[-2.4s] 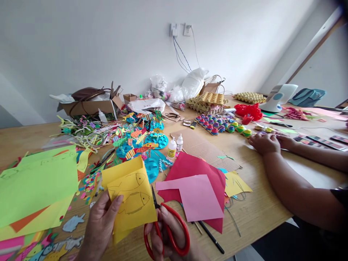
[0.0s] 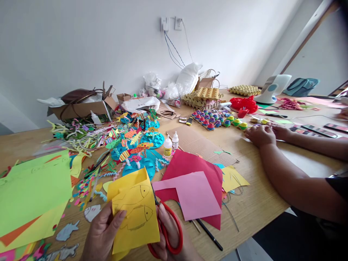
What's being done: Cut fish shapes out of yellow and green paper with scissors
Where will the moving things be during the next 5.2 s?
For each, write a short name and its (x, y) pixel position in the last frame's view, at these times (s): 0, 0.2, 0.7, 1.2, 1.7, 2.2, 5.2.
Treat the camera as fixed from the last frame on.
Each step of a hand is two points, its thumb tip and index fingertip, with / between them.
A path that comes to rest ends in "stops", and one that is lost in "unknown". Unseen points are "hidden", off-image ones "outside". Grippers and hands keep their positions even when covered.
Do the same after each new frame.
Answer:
red-handled scissors: (163, 220) (164, 218) (163, 216) (163, 213) (162, 212) (163, 215) (219, 213)
yellow paper with fish drawing: (134, 211) (134, 213) (134, 215) (133, 220) (132, 222) (131, 227) (150, 194)
left hand: (127, 210)/(126, 205) (127, 212)/(126, 208) (128, 213)/(126, 211) (127, 214)/(128, 208) (126, 217)/(128, 209) (125, 219)/(129, 211) (146, 179)/(153, 174)
right hand: (161, 203)/(159, 243) (161, 203)/(161, 246) (161, 201)/(160, 245) (161, 201)/(160, 243) (161, 201)/(162, 240) (161, 203)/(156, 233) (189, 204)/(183, 198)

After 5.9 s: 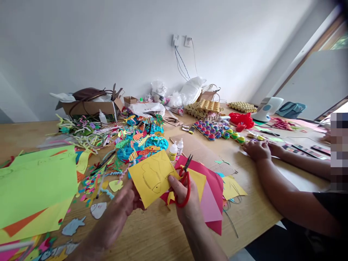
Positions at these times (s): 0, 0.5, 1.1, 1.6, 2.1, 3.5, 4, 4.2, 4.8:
red-handled scissors: (184, 181) (167, 216) (157, 220) (157, 219) (156, 218) (158, 219) stops
yellow paper with fish drawing: (153, 178) (125, 173) (132, 177) (133, 180) (134, 184) (139, 192) (140, 194) (140, 197) (141, 203)
left hand: (139, 185)/(147, 179) (132, 179)/(132, 172) (138, 184)/(138, 174) (139, 186)/(141, 183) (140, 190)/(141, 188) (145, 198)/(145, 202) (145, 201)/(146, 207) (146, 203)/(146, 211) (146, 208)/(146, 216)
right hand: (169, 176)/(169, 173) (157, 209)/(162, 219) (149, 211)/(158, 224) (149, 211)/(158, 228) (147, 212)/(154, 227) (146, 209)/(150, 229) (149, 209)/(150, 229) (151, 209)/(149, 229) (153, 210)/(149, 235)

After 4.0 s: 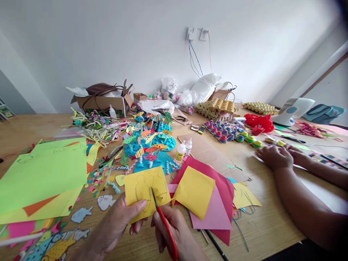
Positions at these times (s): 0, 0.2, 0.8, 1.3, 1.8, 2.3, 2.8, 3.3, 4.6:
red-handled scissors: (163, 220) (163, 220) (163, 222) (162, 226) (161, 228) (162, 225) (171, 223) (175, 203) (150, 203)
yellow paper with fish drawing: (145, 192) (145, 195) (146, 201) (146, 211) (143, 216) (145, 217) (136, 211) (139, 185) (121, 168)
small yellow paper piece with fish drawing: hidden hidden hidden hidden (164, 208) (168, 210) (163, 207) (144, 219) (144, 219)
left hand: (150, 200)/(151, 206) (150, 202)/(150, 210) (150, 207)/(150, 215) (152, 217)/(152, 227) (151, 221)/(152, 228) (154, 223)/(153, 231) (145, 215)/(142, 224) (150, 193)/(147, 198) (142, 171)/(135, 167)
right hand: (154, 210)/(153, 229) (155, 209)/(152, 229) (157, 211)/(152, 235) (154, 214)/(150, 245) (153, 216)/(145, 223) (154, 214)/(149, 221) (164, 213)/(159, 232) (156, 204)/(162, 196) (141, 194)/(146, 208)

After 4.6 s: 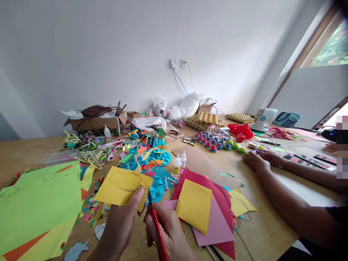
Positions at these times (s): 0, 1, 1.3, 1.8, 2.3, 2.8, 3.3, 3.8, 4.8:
red-handled scissors: (154, 220) (156, 219) (157, 221) (158, 220) (160, 221) (162, 221) (161, 221) (162, 221) (164, 223)
yellow paper with fish drawing: (125, 188) (128, 188) (129, 188) (130, 188) (134, 189) (136, 188) (136, 188) (139, 189) (141, 190)
left hand: (145, 189)/(137, 185) (148, 188)/(141, 196) (150, 188)/(143, 200) (150, 188)/(145, 201) (153, 190)/(148, 200) (154, 191)/(150, 201) (151, 189)/(148, 197) (153, 191)/(151, 199) (155, 193)/(152, 198)
right hand: (146, 211)/(150, 227) (148, 212)/(141, 226) (148, 213)/(142, 229) (149, 212)/(143, 227) (151, 213)/(144, 230) (151, 214)/(146, 233) (151, 215)/(149, 232) (152, 214)/(148, 229) (157, 216)/(164, 232)

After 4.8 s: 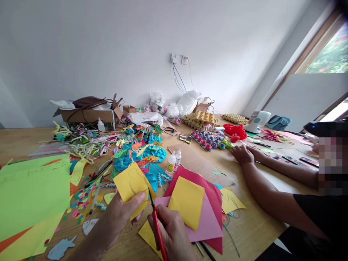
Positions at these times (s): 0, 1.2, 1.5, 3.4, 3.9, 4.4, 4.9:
red-handled scissors: (156, 220) (156, 222) (156, 223) (161, 225) stops
yellow paper with fish drawing: (133, 187) (133, 189) (132, 189) hidden (140, 196) (138, 196) (136, 197)
left hand: (147, 190)/(144, 195) (144, 186)/(146, 177) (144, 186)/(147, 177) unknown
right hand: (148, 214)/(155, 230) (149, 215)/(159, 229) (149, 216)/(159, 229) (153, 210)/(140, 232) (154, 210)/(148, 231) (153, 214)/(154, 233) (150, 220)/(159, 239)

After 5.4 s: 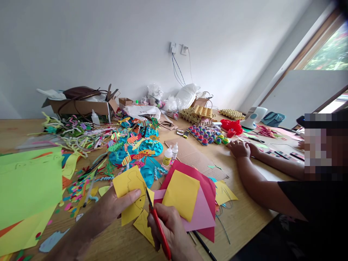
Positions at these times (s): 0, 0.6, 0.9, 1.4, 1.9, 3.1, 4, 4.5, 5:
yellow paper with fish drawing: (130, 191) (131, 192) (132, 192) (133, 193) (134, 194) (132, 198) (136, 199) (133, 199) (132, 199)

